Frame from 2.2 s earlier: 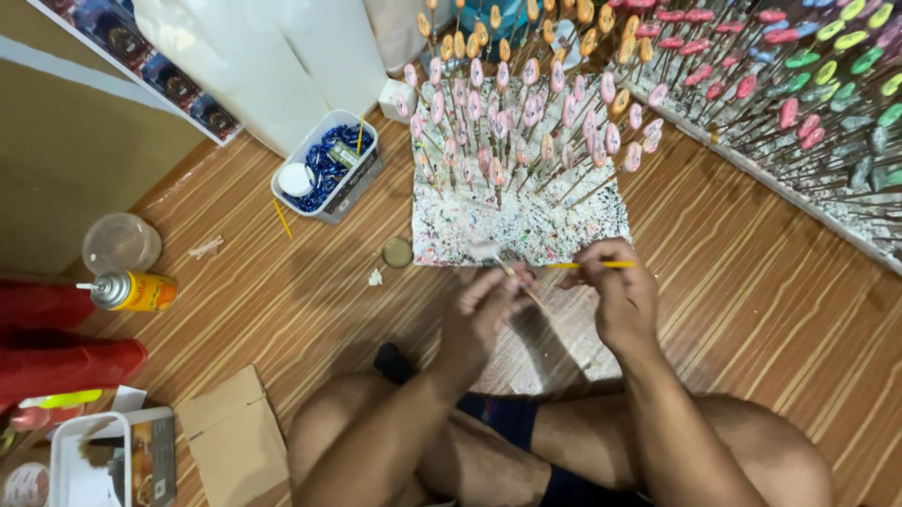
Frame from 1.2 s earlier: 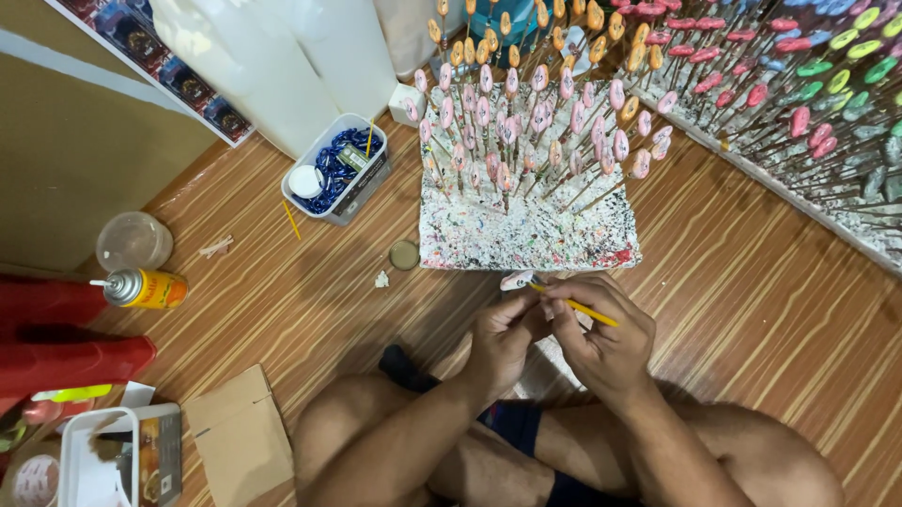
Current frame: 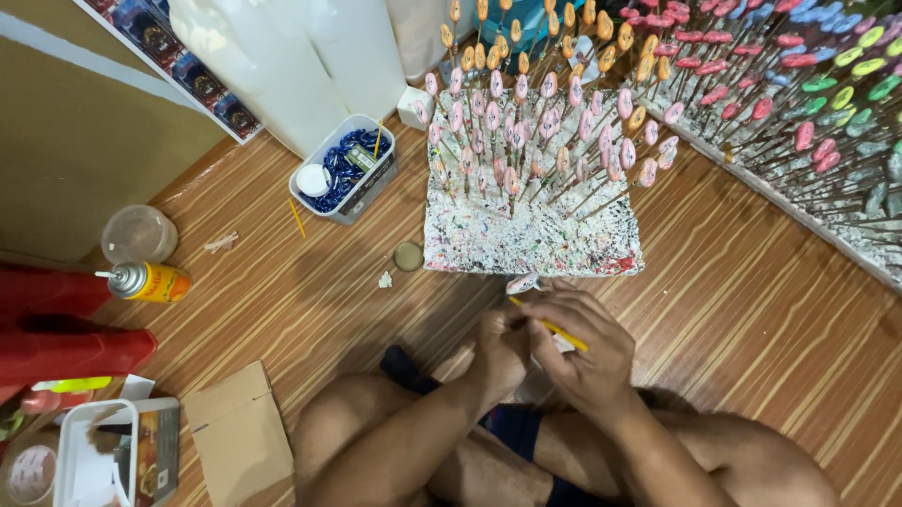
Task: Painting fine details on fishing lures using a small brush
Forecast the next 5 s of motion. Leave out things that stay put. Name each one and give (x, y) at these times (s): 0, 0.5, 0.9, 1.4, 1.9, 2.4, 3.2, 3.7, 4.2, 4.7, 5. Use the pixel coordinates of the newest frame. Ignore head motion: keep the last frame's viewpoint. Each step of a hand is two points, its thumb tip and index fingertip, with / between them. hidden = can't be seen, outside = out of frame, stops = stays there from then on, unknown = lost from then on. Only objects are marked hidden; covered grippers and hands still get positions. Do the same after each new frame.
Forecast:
yellow fine paintbrush: (552, 327) (573, 308) (587, 262) (569, 261) (566, 265) (582, 262) (575, 270) (611, 308) (560, 306) (552, 296) (548, 291)
pale pink lure on a stick: (521, 284) (490, 249) (473, 224) (487, 192) (491, 194) (489, 183) (482, 184) stops
small jar of black paint: hidden (524, 300) (524, 300) (524, 300) (524, 300) (524, 300) (524, 300) (524, 300) (518, 307) (535, 291) (539, 289)
left hand: (547, 316)/(553, 321) (528, 287)/(517, 276) (496, 245)/(494, 248) (492, 211)/(495, 211) (495, 211)/(498, 213) (495, 209)/(494, 206) (491, 219)/(488, 213) (465, 300)/(471, 284) (475, 308)/(477, 300) (485, 310)/(480, 284) (484, 314)/(477, 286)
right hand: (532, 314)/(522, 308) (552, 299)/(546, 292) (566, 266)/(567, 247) (554, 272)/(554, 255) (552, 274)/(553, 257) (570, 269)/(568, 258) (572, 278)/(573, 274) (599, 313)/(593, 295) (528, 343)/(552, 284) (531, 319)/(544, 274) (538, 317)/(552, 270)

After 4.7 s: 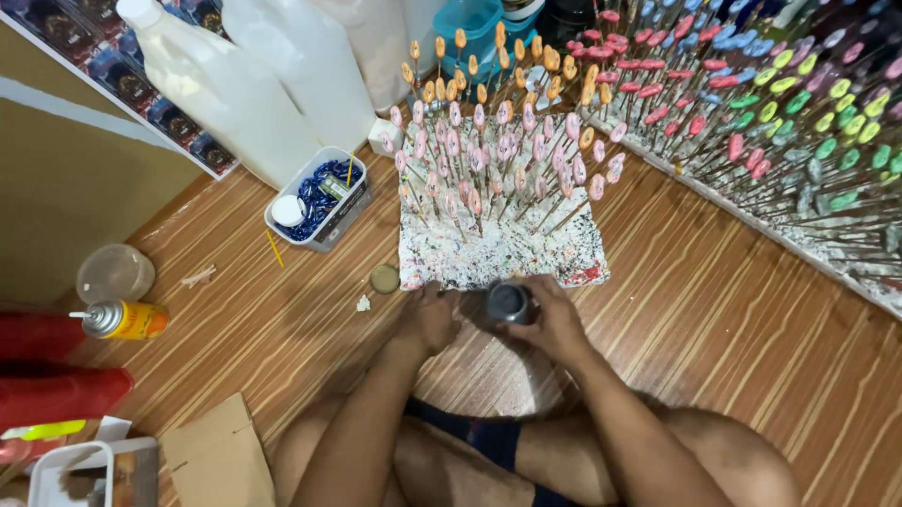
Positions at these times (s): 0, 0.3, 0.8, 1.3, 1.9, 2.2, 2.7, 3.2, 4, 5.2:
yellow fine paintbrush: (525, 306) (520, 301) (513, 293) (518, 297) outside outside outside outside (506, 333) (519, 304)
peach-pink lure on a stick: hidden hidden hidden hidden outside outside outside outside (395, 344) (419, 258)
small jar of black paint: (509, 303) (512, 300) (504, 316) (504, 319) (511, 326) (511, 326) (511, 326) (511, 326) (479, 322) (479, 308)
left hand: (460, 324)/(455, 299) (460, 329)/(453, 302) (458, 331)/(451, 302) (451, 335)/(447, 306) (766, 442)/(801, 416) outside outside outside (441, 321)/(450, 313) (448, 295)/(463, 287)
right hand: (507, 330)/(516, 285) (512, 327)/(523, 280) (506, 344)/(513, 299) (502, 350)/(513, 303) (851, 493)/(839, 483) outside outside outside (470, 357)/(474, 296) (510, 311)/(506, 304)

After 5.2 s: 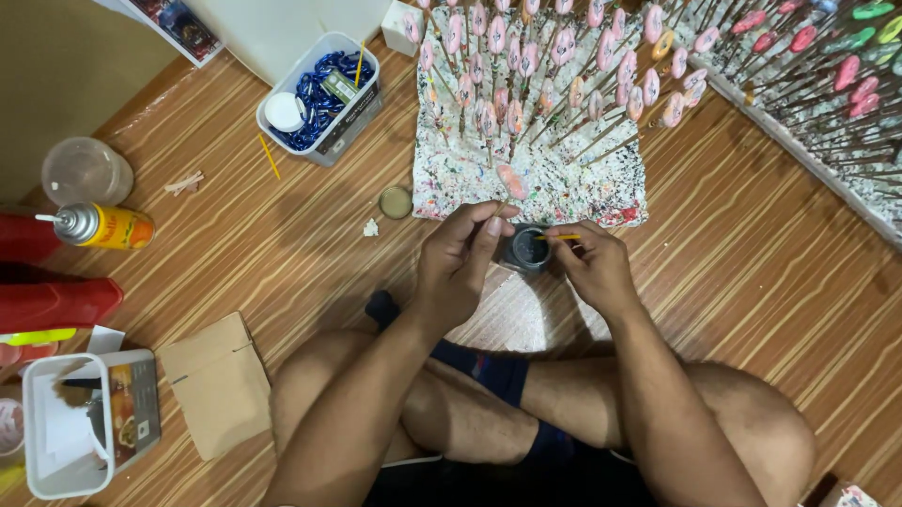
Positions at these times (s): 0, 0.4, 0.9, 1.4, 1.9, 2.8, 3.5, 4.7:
yellow fine paintbrush: (562, 237) (575, 223) (634, 277) (627, 288) (621, 287) (627, 286) (634, 278) (605, 241)
peach-pink lure on a stick: (512, 180) (537, 208) (557, 284) (562, 287) (564, 286) (562, 289) (559, 290) (529, 237)
left hand: (497, 225)/(515, 216) (507, 235)/(527, 231) (519, 272)/(534, 283) (520, 280)/(535, 288) (523, 281)/(534, 290) (521, 281)/(534, 288) (519, 281)/(525, 292) (496, 252)/(528, 249)
right hand: (551, 244)/(547, 236) (571, 226)/(566, 220) (600, 287)/(593, 270) (589, 289)/(583, 289) (585, 287)/(579, 287) (587, 283)/(581, 286) (598, 277)/(588, 276) (599, 240)/(583, 239)

